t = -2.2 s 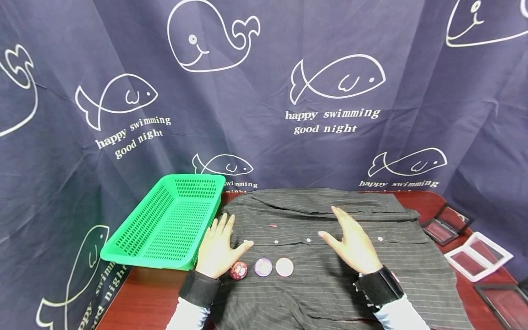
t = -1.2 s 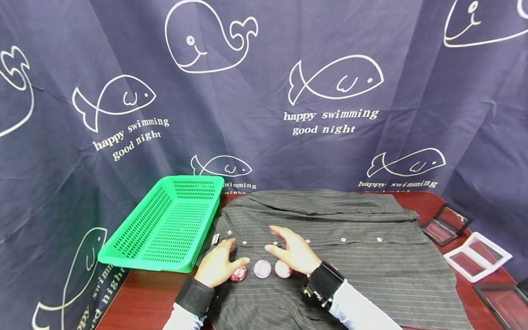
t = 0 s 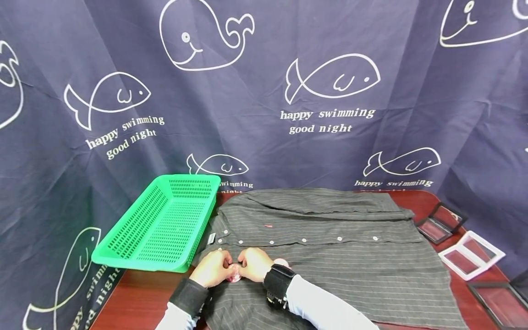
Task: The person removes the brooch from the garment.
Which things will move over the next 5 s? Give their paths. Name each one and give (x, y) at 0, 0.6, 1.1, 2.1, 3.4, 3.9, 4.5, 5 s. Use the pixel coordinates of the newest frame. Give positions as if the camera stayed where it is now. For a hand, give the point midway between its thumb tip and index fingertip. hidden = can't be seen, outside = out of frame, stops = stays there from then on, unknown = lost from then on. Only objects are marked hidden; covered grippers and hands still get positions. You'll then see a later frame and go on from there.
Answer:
left hand: (237, 268) (235, 268) (235, 265) (234, 264) (239, 277) (241, 279) (242, 282) (242, 283)
right hand: (243, 267) (244, 271) (245, 270) (243, 269) (243, 276) (244, 277) (246, 283) (247, 284)

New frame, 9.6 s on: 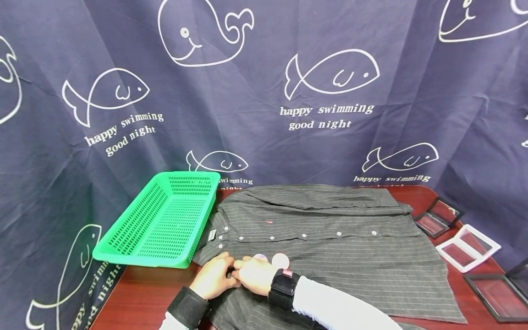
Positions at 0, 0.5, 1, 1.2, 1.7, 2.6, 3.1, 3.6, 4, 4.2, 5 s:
left hand: (241, 280) (243, 279) (241, 279) (241, 279) (242, 276) (231, 275) (232, 272) (232, 271) (232, 271) (233, 271) (238, 273)
right hand: (242, 282) (244, 279) (245, 280) (244, 281) (245, 278) (246, 275) (245, 272) (245, 269) (246, 269) stops

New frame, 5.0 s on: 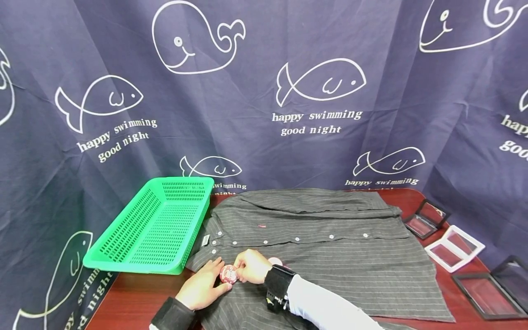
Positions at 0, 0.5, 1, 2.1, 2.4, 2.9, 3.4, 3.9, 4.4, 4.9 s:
round red pin badge: (229, 274) (229, 276) (230, 277) (249, 260) (266, 250) (289, 233) (303, 219) (303, 220) (301, 220) (297, 222)
right hand: (242, 275) (242, 278) (242, 278) (261, 263) (277, 251) (302, 235) (314, 222) (314, 223) (312, 224) (308, 225)

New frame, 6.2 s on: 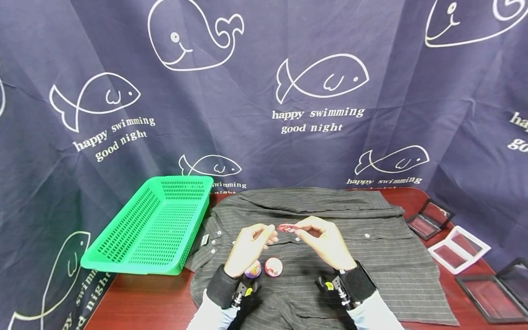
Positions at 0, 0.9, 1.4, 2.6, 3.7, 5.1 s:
round red pin badge: (288, 227) (282, 233) stops
right hand: (300, 232) (294, 236) (293, 237) (290, 231) (288, 238) (288, 237)

